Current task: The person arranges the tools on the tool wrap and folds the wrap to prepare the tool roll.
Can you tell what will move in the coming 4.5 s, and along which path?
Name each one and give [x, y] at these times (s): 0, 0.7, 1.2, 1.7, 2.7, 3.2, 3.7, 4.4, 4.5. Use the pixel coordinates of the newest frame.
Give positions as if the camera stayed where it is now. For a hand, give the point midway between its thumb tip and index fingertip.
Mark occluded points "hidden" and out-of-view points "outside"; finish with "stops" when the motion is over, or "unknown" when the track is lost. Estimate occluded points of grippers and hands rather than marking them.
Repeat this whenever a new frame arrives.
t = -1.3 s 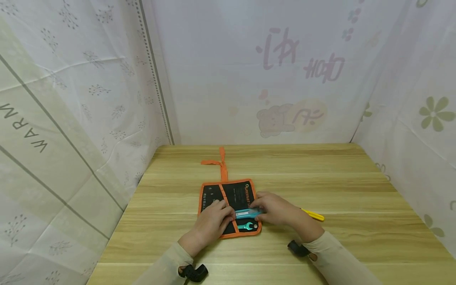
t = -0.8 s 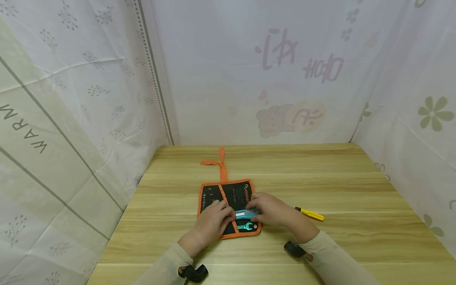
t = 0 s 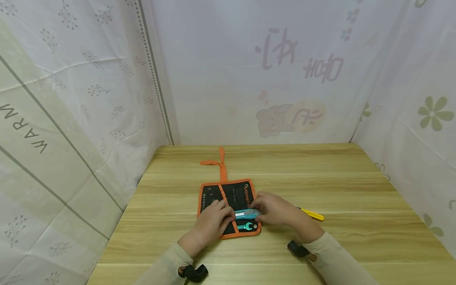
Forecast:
left hand: [229, 221] [225, 218] [225, 218] [225, 218] [225, 218] [226, 217] [226, 218] [223, 213] [222, 211]
right hand: [247, 217] [249, 216] [246, 217] [243, 218] [238, 218] [237, 218] [237, 217] [253, 208] [257, 207]

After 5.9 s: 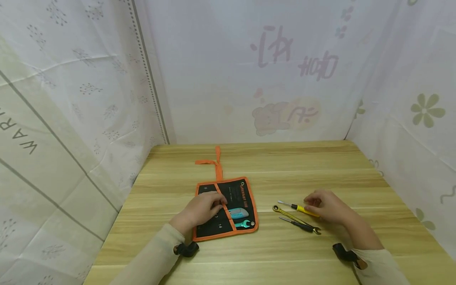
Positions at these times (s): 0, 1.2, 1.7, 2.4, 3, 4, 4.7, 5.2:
yellow-handled screwdriver: [300, 208] [296, 206] [290, 200] [273, 197] [259, 197] [247, 198] [243, 201] [239, 202]
right hand: [300, 207] [301, 213] [295, 207] [277, 202] [263, 202] [251, 201] [245, 204] [240, 206]

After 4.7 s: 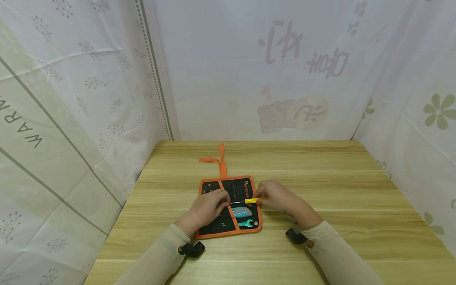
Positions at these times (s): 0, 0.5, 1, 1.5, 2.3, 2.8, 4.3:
yellow-handled screwdriver: [249, 201] [244, 202] [241, 203] stops
right hand: [249, 203] [244, 204] [240, 205] [237, 204] [234, 205] [232, 205] [269, 202]

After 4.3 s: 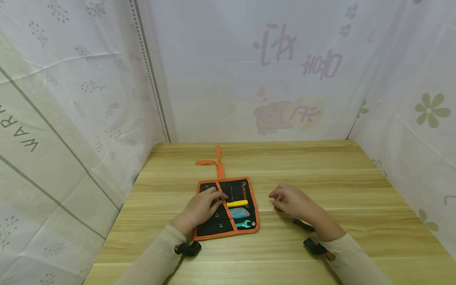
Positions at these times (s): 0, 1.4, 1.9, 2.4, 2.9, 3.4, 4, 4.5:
gold ratchet wrench: [304, 223] [295, 216] [294, 213] [295, 213] [294, 211] [294, 209] [286, 204] [275, 197]
right hand: [266, 202] [297, 220] [298, 220] [300, 220] [300, 215] [298, 213] [288, 207] [276, 200]

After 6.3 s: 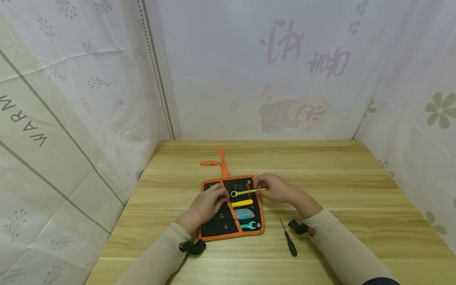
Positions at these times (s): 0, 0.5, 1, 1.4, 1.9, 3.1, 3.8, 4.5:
gold ratchet wrench: [249, 191] [246, 194] [245, 193] [244, 194] [242, 195] [244, 198] stops
right hand: [250, 193] [246, 194] [243, 195] [242, 196] [241, 196] [249, 198] stops

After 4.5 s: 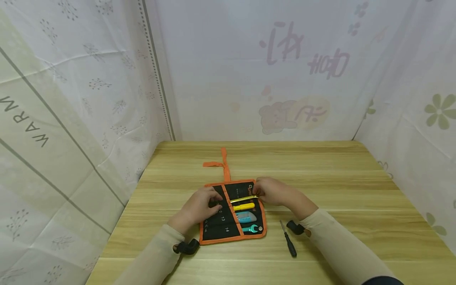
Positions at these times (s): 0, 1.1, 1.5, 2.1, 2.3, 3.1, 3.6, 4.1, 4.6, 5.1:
right hand: [252, 198] [241, 201] [239, 202] [239, 201] [241, 200] [263, 206] [279, 221] [287, 238] [286, 246] [285, 246]

